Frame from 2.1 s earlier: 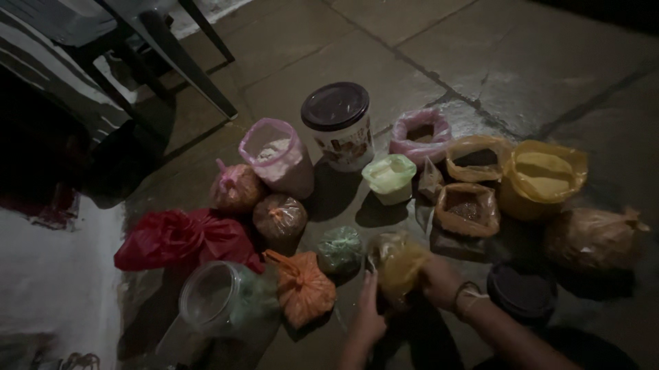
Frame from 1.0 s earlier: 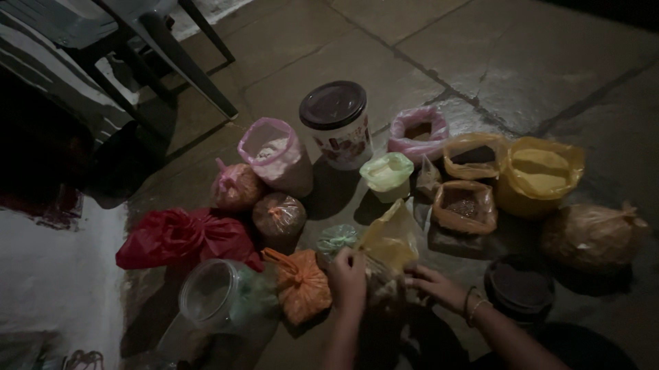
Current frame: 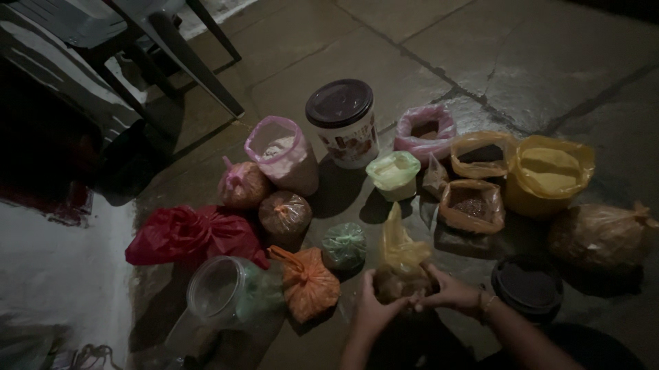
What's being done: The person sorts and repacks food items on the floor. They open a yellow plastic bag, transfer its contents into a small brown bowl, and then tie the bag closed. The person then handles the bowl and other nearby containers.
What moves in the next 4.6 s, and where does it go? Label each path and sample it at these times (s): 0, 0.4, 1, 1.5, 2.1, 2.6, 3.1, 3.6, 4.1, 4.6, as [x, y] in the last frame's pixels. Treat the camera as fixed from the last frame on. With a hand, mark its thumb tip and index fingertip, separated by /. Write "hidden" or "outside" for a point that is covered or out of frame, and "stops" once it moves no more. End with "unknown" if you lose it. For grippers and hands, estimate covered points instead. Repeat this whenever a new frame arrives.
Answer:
thin yellow plastic bag with dark food: [402, 266] [403, 274] [408, 284] [406, 286] [400, 273] [404, 267] [409, 278] [412, 273] [404, 267] [414, 271]
left hand: [409, 299]/[379, 272] [416, 314]/[384, 281] [424, 318]/[390, 295] [387, 324]/[380, 310] [390, 310]/[376, 290] [395, 296]/[388, 278] [411, 300]/[385, 275] [419, 306]/[394, 281] [422, 304]/[382, 281] [418, 311]/[381, 277]
right hand: [418, 305]/[413, 267] [425, 316]/[415, 267] [428, 322]/[417, 282] [425, 330]/[414, 294] [420, 298]/[418, 263] [429, 296]/[418, 260] [425, 280]/[420, 253] [435, 273]/[430, 252] [429, 272]/[427, 252] [431, 246]/[425, 242]

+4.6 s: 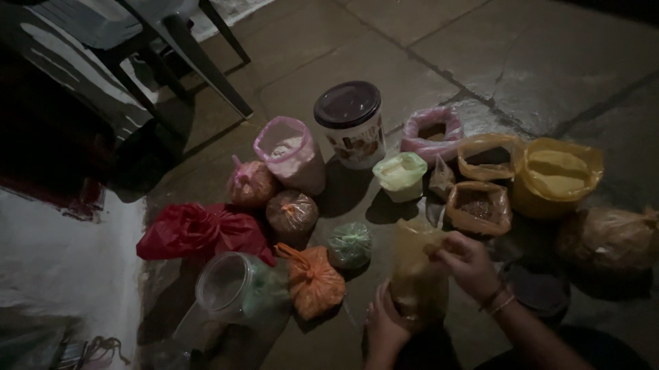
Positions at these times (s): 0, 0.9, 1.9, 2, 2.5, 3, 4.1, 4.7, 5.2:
thin yellow plastic bag with dark food: [419, 274] [427, 277] [430, 287] [430, 286] [429, 282] [409, 279] [404, 290] stops
left hand: [423, 315]/[386, 280] [405, 311]/[388, 283] [416, 301]/[387, 274] [415, 301]/[388, 274] [415, 303]/[384, 274] [385, 291]/[364, 272] [374, 289]/[371, 293] [414, 310]/[384, 290] [367, 295]/[366, 282]
right hand: [436, 250]/[430, 246] [443, 300]/[435, 283] [433, 301]/[425, 285] [433, 303]/[425, 286] [431, 292]/[428, 280] [424, 303]/[419, 284] [439, 286]/[427, 272] [440, 264]/[442, 255] [449, 269]/[443, 258]

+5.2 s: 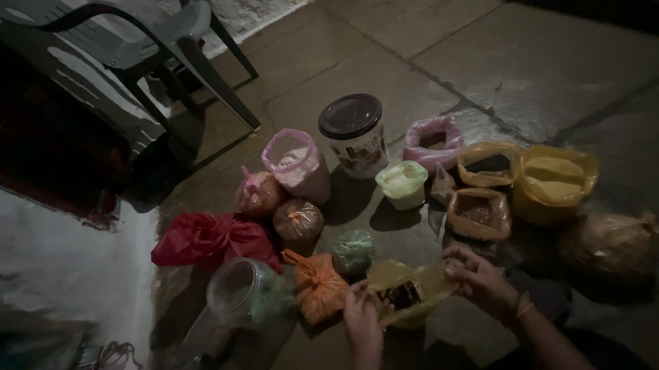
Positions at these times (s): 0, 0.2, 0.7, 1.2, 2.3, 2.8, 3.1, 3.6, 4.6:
thin yellow plastic bag with dark food: [405, 293] [403, 296] [406, 308] [406, 305] [405, 309] [406, 306] [409, 308] [408, 306] [395, 304]
left hand: [369, 297]/[368, 284] [382, 298]/[377, 284] [402, 304]/[400, 304] [424, 329]/[418, 324] [409, 316]/[402, 306] [406, 317]/[399, 310] [397, 301]/[386, 299] [391, 309]/[348, 275] [363, 304]/[363, 290]
right hand: [449, 270]/[443, 259] [448, 268]/[444, 258] [438, 299]/[427, 289] [444, 296]/[446, 293] [449, 293]/[450, 291] [447, 302]/[447, 297] [445, 302]/[447, 298] [445, 295]/[448, 291] [430, 290]/[421, 286]

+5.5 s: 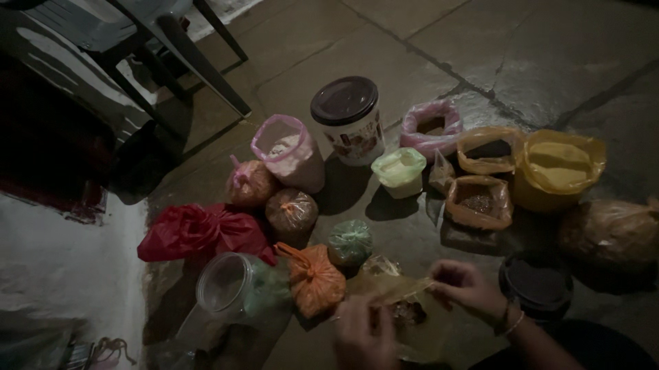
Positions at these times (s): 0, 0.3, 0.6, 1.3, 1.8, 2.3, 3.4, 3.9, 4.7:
thin yellow plastic bag with dark food: [396, 304] [391, 297] [394, 297] [393, 300] [391, 299] [394, 303] [394, 303] [369, 299] [377, 303]
left hand: [381, 303]/[376, 298] [420, 309]/[415, 308] [415, 309]/[409, 310] [403, 290]/[394, 293] [413, 305]/[403, 306] [415, 307]/[403, 307] [416, 315]/[401, 310] [389, 304]/[372, 295] [393, 312]/[387, 296]
right hand: [430, 286]/[427, 287] [432, 281]/[427, 282] [433, 282]/[429, 283] [429, 285]/[423, 284] [428, 285]/[423, 283] [429, 283]/[423, 279] [436, 281]/[429, 280] [425, 283]/[419, 279] [421, 304]/[402, 284]

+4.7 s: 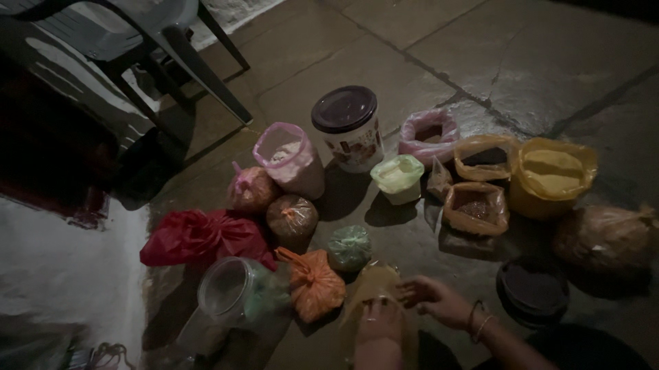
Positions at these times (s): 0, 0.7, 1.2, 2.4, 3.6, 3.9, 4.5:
thin yellow plastic bag with dark food: [376, 306] [379, 302] [377, 309] [395, 304] [408, 282] [416, 285] [395, 272]
left hand: [392, 316]/[386, 300] [399, 334]/[392, 292] [334, 297]/[329, 279] [399, 274]/[375, 253] [386, 249]/[351, 246] [410, 263]/[390, 250] [389, 263]/[373, 260]
right hand: [420, 308]/[401, 288] [422, 294]/[412, 279] [409, 312]/[386, 292] [424, 273]/[422, 272] [422, 273]/[418, 275] [430, 257]/[427, 260] [410, 277]/[408, 250]

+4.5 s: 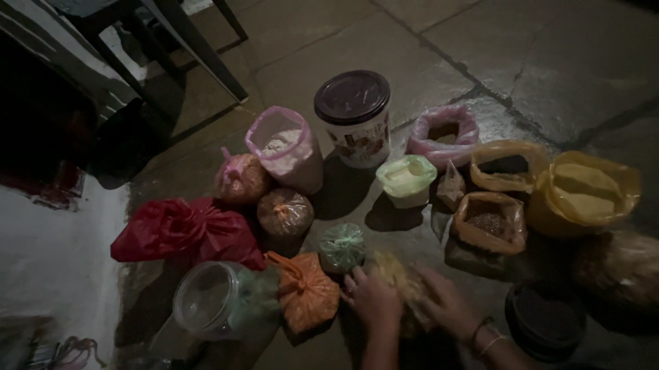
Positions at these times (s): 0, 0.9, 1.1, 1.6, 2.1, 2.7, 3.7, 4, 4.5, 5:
thin yellow plastic bag with dark food: [399, 290] [400, 294] [399, 294] [397, 304] [392, 295] [396, 298] [398, 297] [400, 300] [404, 301] [425, 307]
left hand: [394, 282]/[376, 275] [402, 284]/[392, 270] [399, 287]/[390, 268] [398, 331]/[383, 280] [387, 308]/[380, 278] [388, 309]/[384, 285] [415, 357]/[395, 290] [421, 349]/[392, 292] [423, 346]/[396, 293] [372, 299]/[373, 291]
right hand: [416, 297]/[415, 265] [403, 318]/[406, 275] [406, 306]/[404, 280] [405, 338]/[403, 269] [408, 302]/[399, 273] [408, 334]/[400, 279] [409, 296]/[403, 280] [400, 296]/[403, 287] [412, 291]/[412, 288] [472, 274]/[467, 265]

